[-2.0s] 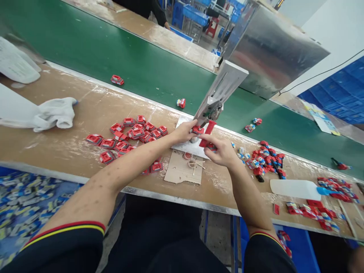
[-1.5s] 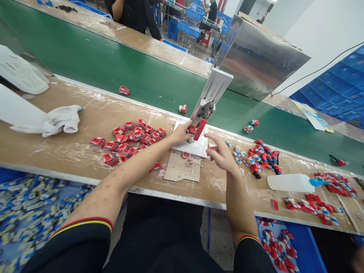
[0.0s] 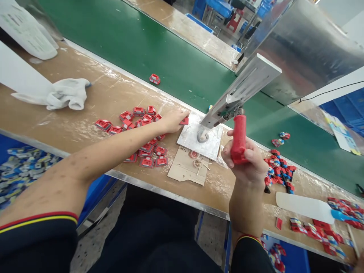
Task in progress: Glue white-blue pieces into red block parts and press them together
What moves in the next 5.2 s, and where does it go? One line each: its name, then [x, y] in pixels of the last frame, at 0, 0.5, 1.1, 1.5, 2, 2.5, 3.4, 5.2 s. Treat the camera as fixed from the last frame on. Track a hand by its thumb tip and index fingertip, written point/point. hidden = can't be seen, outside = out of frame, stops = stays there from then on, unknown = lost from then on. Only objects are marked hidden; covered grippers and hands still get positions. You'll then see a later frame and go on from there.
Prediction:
red-handled press lever: [239, 136] [263, 121] [264, 72] stops
red block part: [239, 156] [261, 148] [267, 137] [245, 162] [231, 178] stops
left hand: [179, 126]/[186, 121] [199, 133]/[202, 134] [234, 115]/[225, 104] [249, 116]/[227, 107] [246, 115]/[225, 109] [250, 118]/[225, 107] [245, 116]/[223, 104] [153, 105]/[153, 102]
right hand: [240, 152]/[226, 136] [276, 140]/[242, 127] [292, 117]/[256, 118] [221, 173]/[223, 174] [205, 158]/[203, 161] [213, 161]/[210, 165] [212, 125]/[213, 125] [214, 116]/[213, 120]

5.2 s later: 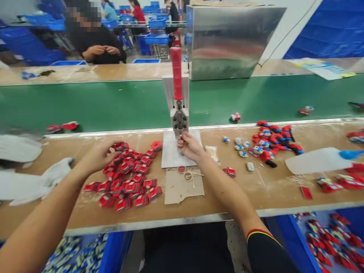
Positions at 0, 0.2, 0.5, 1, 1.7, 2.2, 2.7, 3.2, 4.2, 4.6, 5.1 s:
red block with white-blue insert: [156, 146] [156, 146] [156, 146] [156, 146] [156, 146] [156, 146] [156, 146] [156, 146] [153, 135] [164, 136] [163, 139]
red block part: [119, 146] [115, 156] [111, 161] [97, 172] [88, 186] [88, 187] [96, 179] [83, 173] [91, 172] stops
left hand: [121, 149]/[123, 145] [116, 159]/[120, 153] [111, 165]/[114, 158] [98, 176]/[100, 168] [88, 188]/[87, 183] [90, 188]/[91, 182] [99, 182]/[101, 175] [91, 176]/[84, 167] [156, 141]/[157, 132] [168, 142]/[165, 133] [166, 145]/[164, 136]
right hand: [176, 129]/[177, 132] [177, 129]/[182, 134] [178, 133]/[181, 135] [181, 133]/[179, 136] [181, 133]/[180, 136] [182, 128]/[177, 136] [233, 152]/[229, 154] [230, 162]/[228, 165] [208, 155]/[210, 158] [181, 157]/[181, 138] [183, 152]/[182, 135]

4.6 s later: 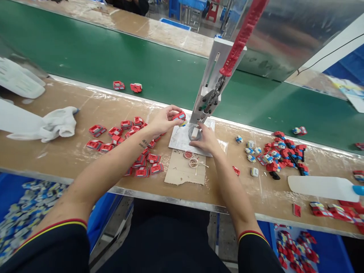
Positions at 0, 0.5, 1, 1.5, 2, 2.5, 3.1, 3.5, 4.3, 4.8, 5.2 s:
red-handled press lever: [243, 36] [243, 36] [243, 36] [243, 36] [243, 30] [208, 131] [207, 133] [201, 127] stops
red block with white-blue insert: [180, 116] [176, 118] [186, 120] [197, 124] [198, 123] [196, 125] stops
red block part: [118, 85] [118, 85] [118, 85] [118, 85] [118, 85] [118, 85] [118, 85] [118, 85] [168, 92] [169, 160] [161, 156]
left hand: [184, 123]/[182, 113] [180, 126]/[180, 116] [189, 128]/[189, 116] [198, 131]/[201, 121] [199, 131]/[201, 122] [200, 132]/[202, 122] [199, 132]/[202, 123] [196, 133]/[200, 125] [175, 102]/[168, 96] [172, 166]/[166, 150] [163, 161]/[160, 148]
right hand: [190, 142]/[194, 124] [193, 138]/[196, 120] [192, 139]/[196, 122] [268, 90]/[262, 79] [244, 27]/outside [205, 146]/[200, 146] [195, 137]/[212, 146] [199, 139]/[204, 145] [247, 178]/[244, 182] [204, 168]/[204, 161] [232, 172]/[232, 167]

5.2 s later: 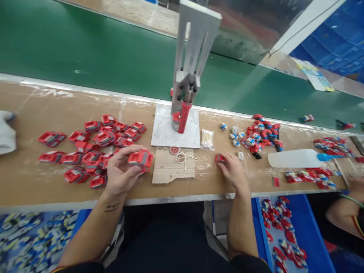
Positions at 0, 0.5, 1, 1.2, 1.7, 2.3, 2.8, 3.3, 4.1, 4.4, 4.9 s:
red block part: [220, 159] [148, 161] [138, 154] [136, 150] stops
red block part: [140, 159] [96, 227] [140, 200] [141, 185] [152, 141] [145, 147] [153, 151] [153, 151] [156, 153] [156, 150] [159, 152]
cotton swab: [192, 158] [192, 158] [192, 158] [192, 158] [179, 155] [186, 154] [175, 156] [173, 160] [178, 158] [185, 154] [183, 152]
left hand: [144, 165]/[139, 150] [82, 255]/[93, 216] [139, 215]/[143, 192] [149, 192]/[147, 177] [169, 149]/[164, 139] [171, 160]/[167, 149] [173, 165]/[169, 151] [173, 165]/[169, 151] [173, 163]/[169, 153] [170, 159]/[165, 149] [173, 161]/[169, 152]
right hand: [220, 160]/[220, 155] [147, 165]/[143, 157] [143, 158]/[137, 155] [183, 162]/[180, 158] [180, 157]/[176, 158] [188, 153]/[187, 154] [176, 152]/[178, 152] [175, 155]/[175, 154] [180, 155]/[173, 153] [187, 153]/[183, 155] [188, 153]/[186, 152]

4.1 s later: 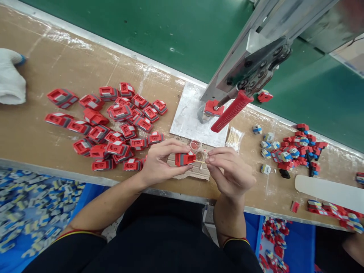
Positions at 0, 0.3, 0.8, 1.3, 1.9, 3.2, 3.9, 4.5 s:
red block part: [185, 159] [183, 153] [187, 157] [187, 157] [186, 158] [183, 151] [179, 188] [179, 192]
cotton swab: [201, 161] [208, 155] [208, 155] [199, 162] [201, 161] [209, 157] stops
white-blue piece: [266, 153] [266, 153] [266, 153] [266, 153] [266, 153] [266, 152] [212, 192] [186, 195]
left hand: [194, 165]/[193, 153] [191, 159]/[189, 146] [194, 162]/[193, 151] [194, 163]/[194, 152] [193, 162]/[195, 151] [185, 163]/[175, 139] [179, 175]/[190, 171] [177, 181]/[189, 179]
right hand: [207, 160]/[204, 160] [213, 157]/[208, 159] [219, 162]/[221, 163] [206, 163]/[204, 166] [209, 159]/[207, 161] [263, 152]/[264, 151] [211, 206]/[213, 193] [183, 201]/[184, 198]

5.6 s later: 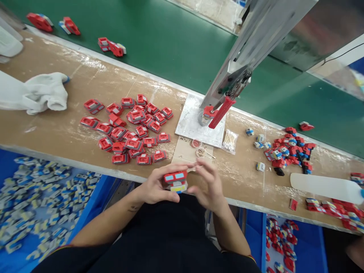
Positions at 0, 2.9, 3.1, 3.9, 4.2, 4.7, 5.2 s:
red-handled press lever: [222, 112] [270, 103] [242, 115] [221, 111] stops
red block part: [175, 178] hidden [212, 110] [209, 111] stops
red block part: [104, 44] [104, 44] [104, 44] [104, 44] [130, 74] [162, 113] [186, 141]
cotton swab: [209, 154] [209, 154] [209, 154] [209, 154] [209, 154] [209, 154] [200, 152]
right hand: [192, 189]/[202, 164] [244, 111]/[250, 100] [234, 128]/[232, 120] [222, 122]/[223, 134] [258, 173]/[247, 179] [228, 171]/[225, 171] [204, 155]/[200, 157]

